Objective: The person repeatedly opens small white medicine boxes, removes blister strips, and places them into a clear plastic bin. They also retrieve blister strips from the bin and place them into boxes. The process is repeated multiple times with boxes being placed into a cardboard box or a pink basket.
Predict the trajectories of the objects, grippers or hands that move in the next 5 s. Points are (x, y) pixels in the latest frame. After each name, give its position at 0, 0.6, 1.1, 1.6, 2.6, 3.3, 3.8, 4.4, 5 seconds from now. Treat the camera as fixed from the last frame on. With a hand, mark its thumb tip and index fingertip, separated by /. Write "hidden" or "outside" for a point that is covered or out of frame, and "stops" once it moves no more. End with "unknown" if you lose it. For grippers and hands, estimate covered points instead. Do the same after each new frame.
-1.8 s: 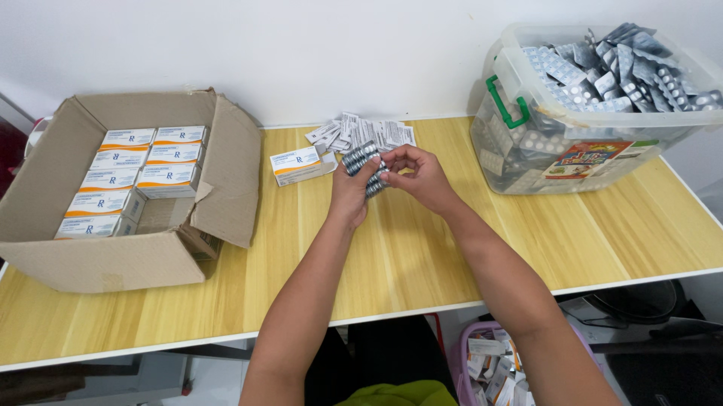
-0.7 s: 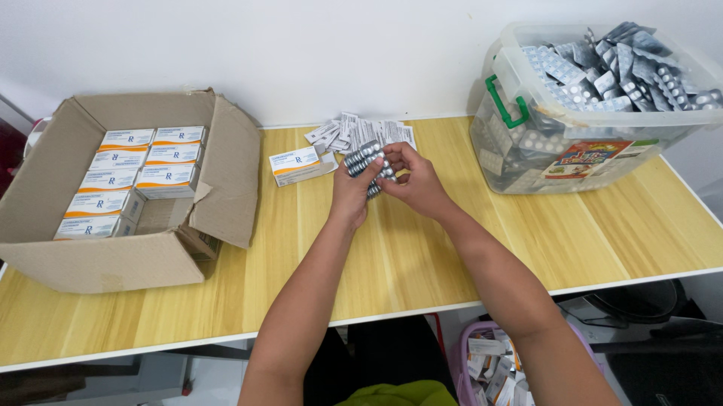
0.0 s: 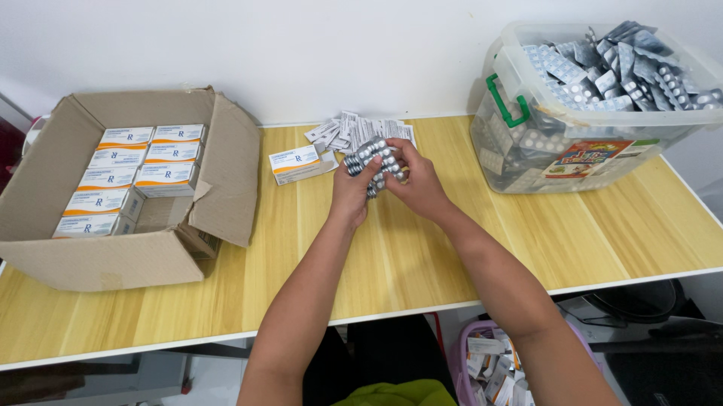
stack of silver blister strips: (374, 166) (371, 167) (367, 167) (366, 165) (359, 170) (360, 172) (374, 188) (383, 187) (388, 189)
left hand: (377, 158)/(370, 153) (374, 157)/(369, 153) (369, 156)/(362, 154) (366, 154)/(361, 153) (363, 161)/(360, 155) (362, 151)/(364, 151) (379, 166)/(381, 166) (389, 173)/(396, 175) (395, 176)/(399, 177)
right hand: (382, 177)/(384, 144) (376, 182)/(379, 147) (374, 189)/(374, 147) (367, 195)/(373, 146) (362, 203)/(371, 147) (361, 204)/(370, 151) (374, 228)/(375, 139) (373, 216)/(370, 141) (381, 229)/(376, 136)

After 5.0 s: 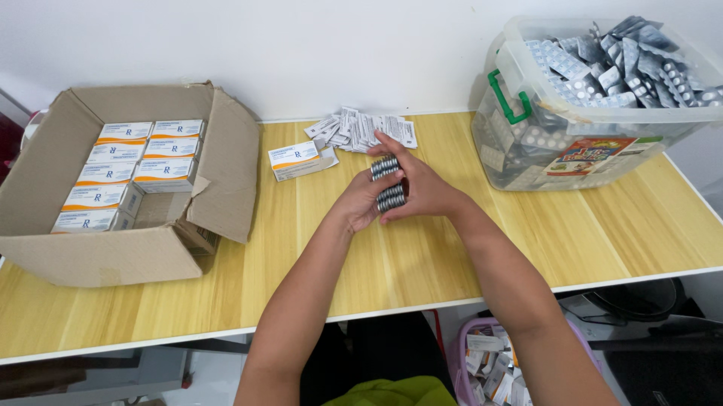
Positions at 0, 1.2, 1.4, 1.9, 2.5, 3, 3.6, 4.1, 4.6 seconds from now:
stack of silver blister strips: (389, 184) (370, 163) (371, 164) (373, 164) (372, 164) (364, 164) (357, 167) (368, 157) (382, 144)
white and orange medicine box: (296, 160) (296, 160) (296, 160) (296, 160) (296, 160) (296, 160) (296, 160) (296, 160) (320, 151)
left hand: (397, 171)/(401, 172) (379, 156)/(371, 147) (380, 156)/(372, 147) (379, 155)/(372, 147) (380, 154)/(372, 147) (373, 149)/(357, 134) (361, 148)/(356, 142) (365, 149)/(352, 134) (305, 166)/(310, 142)
right hand: (381, 225)/(377, 130) (383, 175)/(386, 159) (382, 176)/(386, 158) (380, 182)/(385, 151) (375, 186)/(382, 150) (366, 198)/(373, 157) (361, 194)/(371, 158) (367, 173)/(383, 153) (391, 145)/(387, 157)

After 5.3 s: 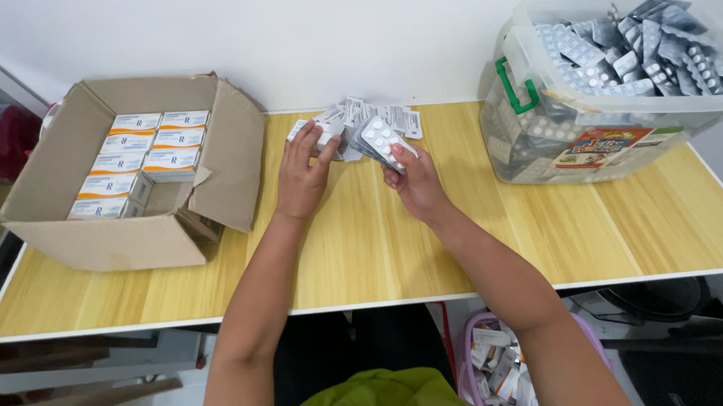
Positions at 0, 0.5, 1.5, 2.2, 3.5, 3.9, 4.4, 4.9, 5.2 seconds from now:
stack of silver blister strips: (384, 143) (370, 153) (368, 160) (381, 170) (373, 146) (375, 152) (374, 154) hidden hidden
white and orange medicine box: (315, 135) (317, 139) (321, 140) (340, 148) (369, 151) (371, 159) (370, 165) (369, 172) (369, 171)
left hand: (322, 157)/(337, 139) (323, 159)/(334, 141) (330, 159)/(346, 146) (357, 170)/(365, 155) (363, 171)/(337, 134) (365, 177)/(346, 151) (368, 183)/(361, 150) (368, 184)/(359, 151) (367, 184)/(356, 156)
right hand: (396, 148)/(385, 154) (385, 154)/(376, 165) (376, 161)/(365, 166) (381, 156)/(377, 163) (373, 173)/(382, 124) (367, 182)/(374, 136) (376, 176)/(387, 139) (387, 157)/(386, 149) (384, 164)/(380, 159)

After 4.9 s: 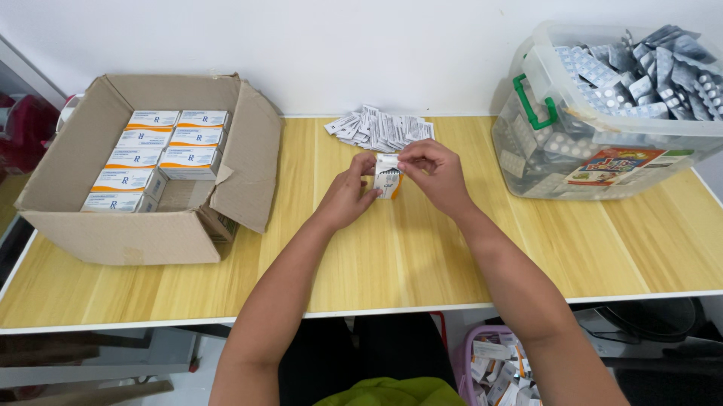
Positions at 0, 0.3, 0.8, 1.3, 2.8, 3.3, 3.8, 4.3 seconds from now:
white and orange medicine box: (386, 177) (386, 176) (372, 162) (187, 171) (191, 175) (191, 177) stops
left hand: (380, 190)/(373, 157) (379, 190)/(370, 161) (380, 176)/(365, 140) (175, 184)/(195, 151) (181, 177)/(186, 158) (201, 175)/(218, 170) (324, 141)/(330, 121) (449, 221)/(452, 196)
right hand: (402, 163)/(401, 156) (398, 171)/(395, 165) (378, 177)/(382, 156) (370, 187)/(371, 160) (368, 202)/(365, 186) (367, 205)/(365, 190) (386, 183)/(389, 170) (444, 170)/(448, 163)

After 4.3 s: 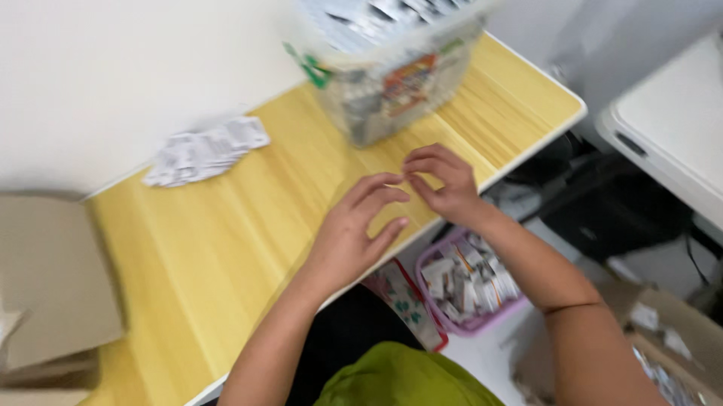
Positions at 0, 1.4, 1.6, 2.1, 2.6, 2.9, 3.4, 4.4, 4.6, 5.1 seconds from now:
white and orange medicine box: hidden (448, 219) (466, 215) (320, 178) (351, 188) (347, 185) (314, 178) (342, 186) (341, 186) (330, 184)
folded paper leaflet: hidden hidden hidden (395, 134) (419, 140) (384, 139) (355, 191) (367, 190) hidden hidden
left hand: (408, 222)/(407, 198) (428, 254)/(426, 204) (437, 244)/(445, 197) (337, 191)/(313, 156) (357, 208)/(349, 192) (346, 199)/(343, 181) (325, 188)/(326, 176) (347, 200)/(360, 194) (345, 200)/(357, 192) (336, 192)/(336, 189)
right hand: (407, 173)/(408, 166) (455, 222)/(442, 198) (463, 235)/(448, 191) (399, 138)/(395, 118) (421, 131)/(427, 127) (405, 141)/(411, 136) (366, 189)/(370, 193) (360, 193)/(373, 188) (360, 193)/(372, 185) (352, 203)/(345, 191)

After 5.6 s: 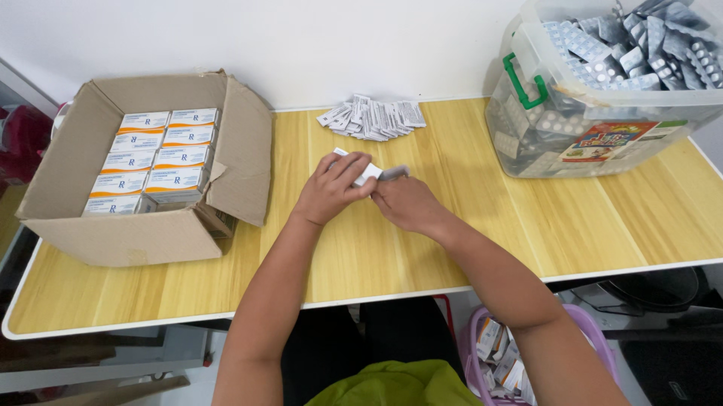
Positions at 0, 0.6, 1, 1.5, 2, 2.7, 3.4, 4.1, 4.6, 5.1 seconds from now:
white and orange medicine box: (358, 168) (345, 159) (351, 142) (330, 152) stops
stack of silver blister strips: hidden hidden hidden hidden hidden (448, 113) (378, 142) (402, 176) (392, 160) (385, 152)
left hand: (360, 177)/(369, 177) (347, 173)/(352, 154) (376, 175)/(358, 122) (635, 51)/(631, 20) (642, 64)/(636, 38) (452, 97)/(466, 111) (392, 137)/(394, 134) (412, 163)/(420, 171) (394, 141)/(403, 150) (390, 133)/(397, 140)
right hand: (373, 194)/(378, 197) (362, 189)/(354, 174) (434, 146)/(443, 102) outside (661, 26)/(661, 5) (460, 100)/(451, 81) (391, 165)/(389, 143) (399, 207)/(391, 135) (570, 34)/(592, 7) outside

